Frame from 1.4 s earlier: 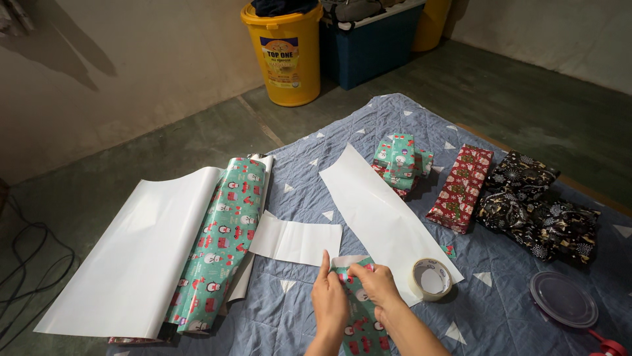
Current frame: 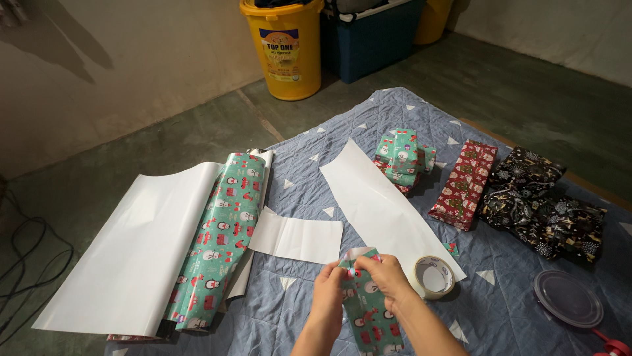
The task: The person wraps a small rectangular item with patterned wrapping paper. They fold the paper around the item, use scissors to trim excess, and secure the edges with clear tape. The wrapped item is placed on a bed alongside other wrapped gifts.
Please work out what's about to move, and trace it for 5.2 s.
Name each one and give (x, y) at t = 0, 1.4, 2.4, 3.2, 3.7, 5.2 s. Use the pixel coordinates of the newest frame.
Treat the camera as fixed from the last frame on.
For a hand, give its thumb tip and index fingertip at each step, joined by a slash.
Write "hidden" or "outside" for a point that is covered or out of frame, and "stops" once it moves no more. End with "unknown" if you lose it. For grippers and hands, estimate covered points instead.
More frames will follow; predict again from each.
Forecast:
small gift in green snowman wrapping paper: (369, 303) (355, 292) (356, 280) (354, 281) (361, 291) (359, 284)
left hand: (343, 271)/(347, 266) (350, 272)/(344, 256) (353, 274)/(350, 260) (351, 274)/(348, 258) stops
right hand: (358, 264)/(358, 268) (367, 247)/(369, 251) (366, 246)/(367, 243) (366, 248)/(372, 248) (369, 237)/(363, 228) (374, 239)/(368, 236)

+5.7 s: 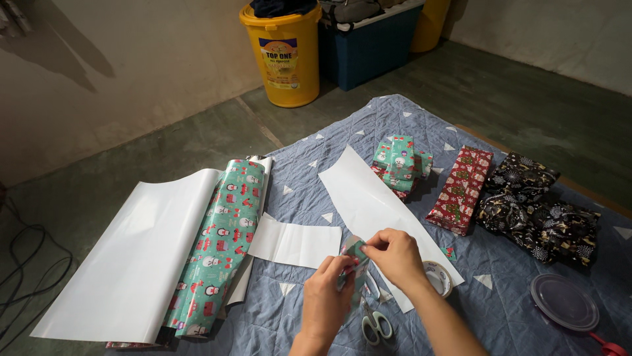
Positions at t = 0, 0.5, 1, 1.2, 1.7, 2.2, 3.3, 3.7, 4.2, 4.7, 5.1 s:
small gift in green snowman wrapping paper: (353, 275) (357, 287) (357, 279) (354, 286) (357, 285) (363, 297) (353, 293) (354, 290) (357, 270) (358, 290) (357, 294)
left hand: (352, 274)/(352, 261) (351, 272)/(348, 259) (356, 277)/(356, 266) (352, 273)/(351, 261) (347, 267)/(341, 255) (344, 270)/(338, 257) (350, 271)/(346, 255) (348, 267)/(345, 254) (353, 274)/(355, 259) (345, 264)/(338, 251) (346, 274)/(342, 259)
right hand: (367, 248)/(371, 248) (366, 242)/(366, 240) (368, 252)/(368, 247) (365, 248)/(365, 244) (357, 244)/(355, 238) (359, 256)/(355, 249) (368, 247)/(369, 243) (371, 242)/(368, 241) (370, 254)/(376, 255) (364, 247)/(359, 243) (374, 245)/(363, 245)

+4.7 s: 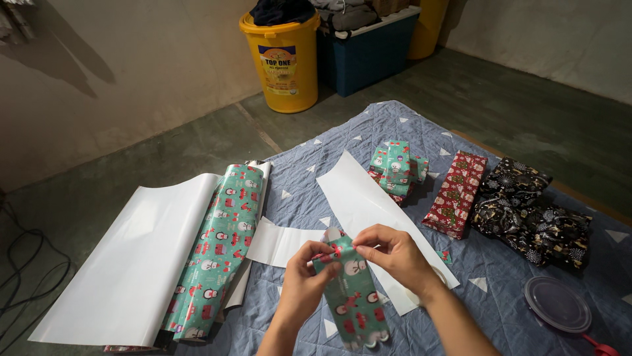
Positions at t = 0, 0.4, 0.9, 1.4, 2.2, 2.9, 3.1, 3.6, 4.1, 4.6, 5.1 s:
small gift in green snowman wrapping paper: (353, 292) (352, 296) (349, 299) (352, 301) (357, 304) (355, 302) (356, 300) (346, 292) (349, 289) stops
left hand: (339, 267)/(333, 254) (341, 277)/(336, 262) (348, 282)/(347, 267) (350, 284)/(348, 268) (352, 285)/(349, 269) (345, 273)/(342, 260) (342, 268)/(338, 256) (338, 265)/(325, 234) (339, 259)/(332, 247) (342, 259)/(334, 250) (329, 252)/(335, 245)
right hand: (358, 250)/(354, 246) (368, 247)/(358, 247) (370, 262)/(368, 261) (366, 258)/(366, 259) (363, 248)/(359, 256) (363, 247)/(359, 242) (357, 254)/(350, 251) (354, 253)/(346, 246) (356, 249)/(350, 244) stops

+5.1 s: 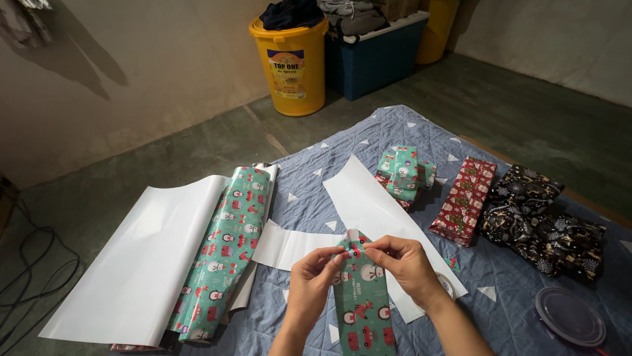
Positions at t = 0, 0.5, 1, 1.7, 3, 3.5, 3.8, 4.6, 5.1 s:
small gift in green snowman wrapping paper: (362, 297) (358, 294) (356, 307) (363, 309) (353, 335) stops
left hand: (339, 258)/(345, 251) (349, 260)/(327, 233) (364, 290)/(365, 272) (369, 289)/(353, 255) (334, 307)/(336, 302) (334, 305)/(336, 301) (332, 302)/(335, 300) (339, 307)/(339, 301) (337, 305)/(340, 305)
right hand: (370, 254)/(364, 251) (369, 251)/(364, 247) (382, 235)/(366, 247) (391, 247)/(375, 255) (351, 302)/(348, 298) (352, 301)/(348, 300) (352, 297)/(348, 300) (351, 301)/(351, 305) (350, 299)/(350, 305)

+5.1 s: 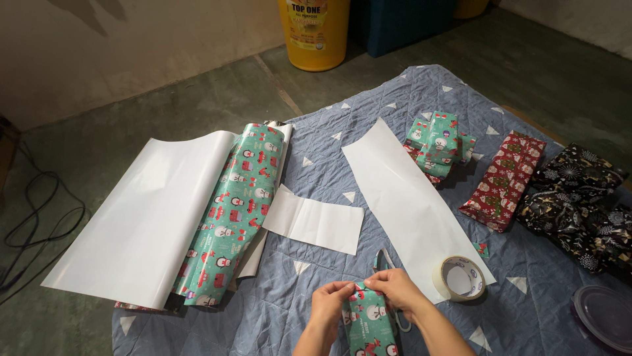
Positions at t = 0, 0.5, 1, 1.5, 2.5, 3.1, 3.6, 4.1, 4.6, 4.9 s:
small gift in green snowman wrapping paper: (369, 321) (366, 320) (372, 323) (389, 328) (363, 264) (372, 269) stops
left hand: (351, 285)/(354, 286) (346, 284)/(348, 283) (347, 289)/(347, 288) (355, 295)/(354, 294) (345, 302)/(345, 303) (347, 307)/(351, 308) (362, 316)/(365, 319) (365, 317)/(366, 317) (363, 314)/(363, 318) (361, 312)/(362, 315)
right hand: (367, 282)/(366, 287) (364, 300)/(354, 291) (365, 296)/(356, 278) (365, 300)/(356, 277) (361, 314)/(359, 310) (372, 309)/(373, 311) (378, 318)/(380, 318) (380, 318)/(381, 317) (398, 324)/(399, 299) (394, 336)/(391, 309)

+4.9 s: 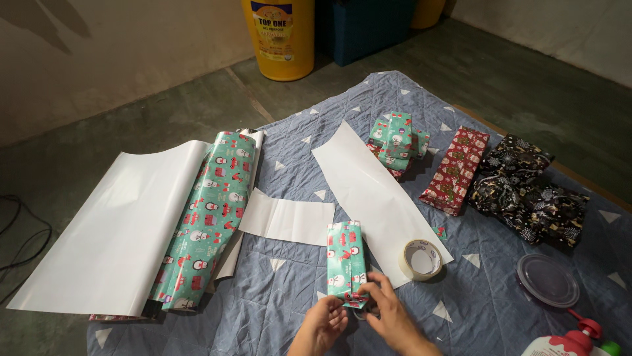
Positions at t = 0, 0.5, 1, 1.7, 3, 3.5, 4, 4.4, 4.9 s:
small gift in green snowman wrapping paper: (346, 263) (344, 265) (346, 266) (352, 261) (348, 247) (344, 250) (339, 248) (344, 241) (329, 269)
left hand: (338, 301)/(339, 304) (337, 302)/(335, 306) (337, 302)/(339, 306) (336, 308)/(327, 282) (327, 276)/(325, 269) (331, 276)/(334, 272) (341, 267)/(334, 249) (339, 258)/(335, 244) (315, 317)/(317, 282)
right hand: (365, 315)/(361, 290) (364, 309)/(359, 300) (358, 313)/(347, 294) (360, 300)/(355, 285) (354, 278)/(353, 268) (346, 281)/(345, 271) (355, 255)/(350, 251) (360, 264)/(355, 229) (363, 296)/(364, 285)

